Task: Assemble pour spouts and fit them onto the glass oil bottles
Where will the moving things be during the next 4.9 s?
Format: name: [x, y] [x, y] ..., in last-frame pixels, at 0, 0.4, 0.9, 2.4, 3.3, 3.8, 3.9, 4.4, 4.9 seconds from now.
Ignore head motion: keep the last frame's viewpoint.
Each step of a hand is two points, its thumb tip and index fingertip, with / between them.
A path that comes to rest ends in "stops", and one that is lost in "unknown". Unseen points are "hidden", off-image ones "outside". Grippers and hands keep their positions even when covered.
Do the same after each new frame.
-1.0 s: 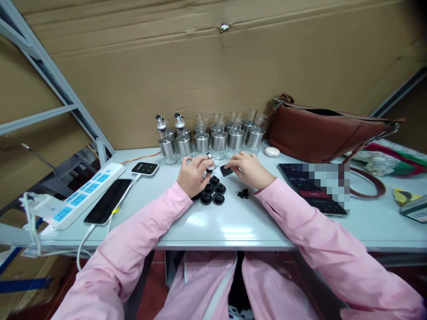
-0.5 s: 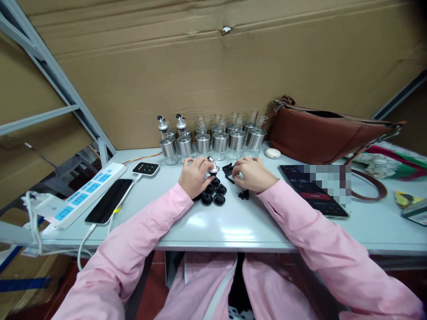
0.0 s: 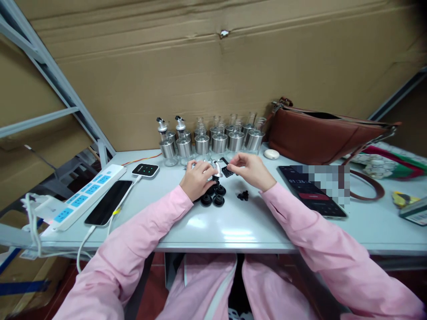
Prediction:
silver pour spout with black stopper: [216, 169] [217, 170] [217, 170] [217, 177] stops
black spout flip lever: [224, 162] [221, 165] [220, 164] [220, 166] stops
left hand: [215, 180]/[216, 174] [216, 180]/[217, 174] [216, 181]/[218, 174] [219, 183]/[220, 179] [221, 185]/[215, 160] [220, 186]/[219, 164] [220, 185]/[219, 164] [220, 187]/[219, 168] [220, 186]/[220, 162]
right hand: [227, 167]/[230, 168] [222, 169]/[229, 168] [221, 170]/[229, 169] [221, 168]/[222, 174] [221, 173]/[221, 167] [221, 172]/[220, 166] [222, 173]/[220, 167] [222, 178]/[217, 175] [217, 179]/[218, 177]

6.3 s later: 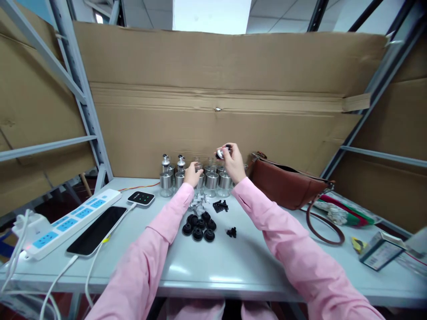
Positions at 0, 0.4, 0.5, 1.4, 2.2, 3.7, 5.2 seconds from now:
silver pour spout with black stopper: [222, 154] [241, 166] [238, 177] [228, 191] [229, 191] [207, 150] [200, 164]
black spout flip lever: [228, 148] [252, 164] [249, 175] [235, 184] hidden [208, 143] [201, 158]
glass oil bottle with steel sleeve: [197, 179] [207, 170] [212, 174] [221, 234] [220, 235] [200, 172] [199, 180]
left hand: [202, 171]/[200, 163] [207, 149]/[202, 143] [207, 147]/[203, 144] [236, 244]/[225, 226] [236, 243]/[225, 226] [162, 176]/[157, 168] [195, 196]/[195, 195]
right hand: [222, 147]/[223, 149] [249, 165]/[247, 165] [245, 173]/[243, 172] [231, 187]/[227, 183] [234, 184]/[234, 176] [201, 155]/[204, 137] [221, 198]/[212, 198]

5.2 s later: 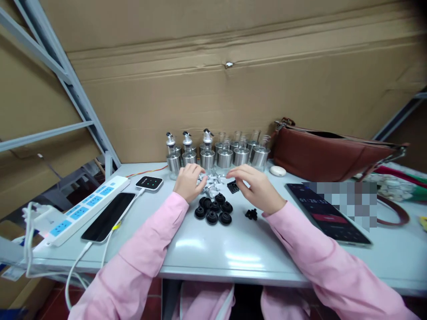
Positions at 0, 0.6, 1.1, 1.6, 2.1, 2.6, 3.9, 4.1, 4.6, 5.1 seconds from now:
silver pour spout body: hidden hidden hidden [213, 178] [227, 184] [228, 191] [228, 190] [228, 189] [228, 188] [226, 186]
small black spout plug: hidden hidden hidden hidden hidden hidden hidden [244, 209] [235, 184] [231, 179]
left hand: [206, 177]/[205, 175] [212, 190]/[207, 189] [209, 186]/[208, 187] [213, 181]/[216, 180] [221, 185]/[225, 184] [223, 191]/[224, 192] [222, 191]/[224, 191] [222, 191]/[224, 191] [221, 190]/[223, 190] [220, 186]/[221, 188]
right hand: [237, 177]/[226, 178] [234, 178]/[227, 178] [238, 175]/[231, 175] [239, 174]/[232, 168] [231, 180]/[227, 181] [231, 185]/[231, 188] [245, 218]/[244, 211] [246, 215]/[244, 212] [237, 187]/[235, 190] [235, 179]/[228, 179]

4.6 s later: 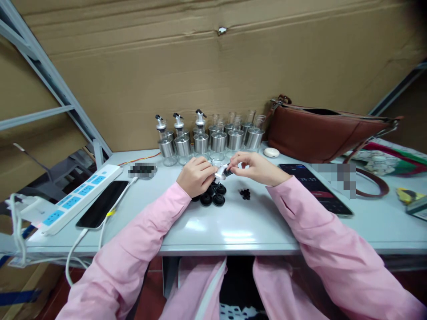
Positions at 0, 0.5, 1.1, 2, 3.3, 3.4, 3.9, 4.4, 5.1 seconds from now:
silver pour spout body: [221, 172] [218, 169] [218, 169] [220, 171] [226, 160] [226, 160] [227, 161] [223, 169] [231, 153]
left hand: [214, 173]/[217, 174] [213, 170]/[214, 172] [214, 170]/[215, 172] [215, 171]/[216, 173] [212, 177]/[206, 179] [213, 177]/[205, 181] [213, 165]/[209, 178] [214, 162]/[215, 174] [242, 224]/[248, 228]
right hand: [230, 170]/[228, 173] [227, 162]/[221, 162] [226, 163]/[221, 161] [228, 163]/[221, 165] [232, 148]/[228, 155] [233, 147]/[228, 155] [232, 146]/[227, 154] [228, 154]/[221, 162] [242, 138]/[237, 151]

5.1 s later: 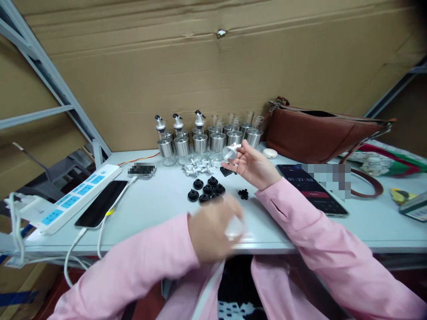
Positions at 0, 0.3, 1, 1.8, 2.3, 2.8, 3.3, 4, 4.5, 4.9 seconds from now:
silver pour spout body: [230, 153] [229, 154] [230, 155] [241, 152] [234, 154] [238, 151] [237, 154] [239, 155] [232, 159] [232, 156]
round black ribbed stopper: hidden hidden hidden hidden [214, 167] [216, 167] [220, 168] [224, 169] [226, 171] [227, 173]
right hand: [241, 138]/[236, 150] [239, 139]/[234, 151] [237, 140]/[233, 153] [239, 140]/[244, 150] [240, 138]/[236, 154] [246, 135]/[245, 155] [243, 139]/[239, 152] [246, 136]/[240, 151] [240, 141]/[235, 151] [240, 141]/[234, 149]

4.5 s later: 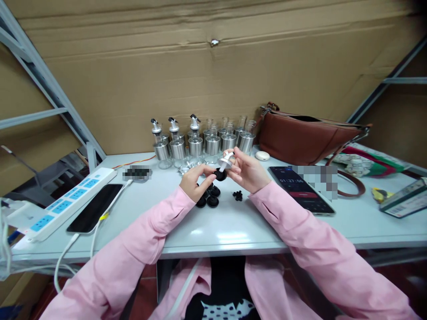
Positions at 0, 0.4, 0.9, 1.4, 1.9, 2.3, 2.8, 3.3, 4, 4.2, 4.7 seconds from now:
silver pour spout body: [226, 162] [226, 159] [226, 158] [219, 163] [220, 168] [220, 168] [220, 168] [218, 165] [209, 175] [209, 176] [207, 180]
round black ribbed stopper: [220, 174] [222, 175] [217, 168] [214, 168] [216, 175] [215, 174] [216, 175] [216, 171] [210, 169] [211, 172] [209, 174]
left hand: [215, 175]/[216, 174] [218, 178]/[216, 177] [213, 172]/[210, 172] [209, 175]/[208, 156] [211, 185]/[218, 165] [212, 184]/[217, 166] [214, 185]/[217, 169] [213, 178]/[217, 164] [209, 177]/[206, 174] [209, 180]/[204, 182] [209, 181]/[204, 184]
right hand: [233, 145]/[229, 154] [233, 145]/[228, 153] [235, 142]/[230, 152] [227, 153]/[221, 158] [226, 159]/[221, 162] [228, 160]/[224, 164] [228, 160]/[224, 165] [221, 160]/[217, 160] [211, 175]/[214, 168] [211, 177]/[212, 168] [213, 182]/[210, 171]

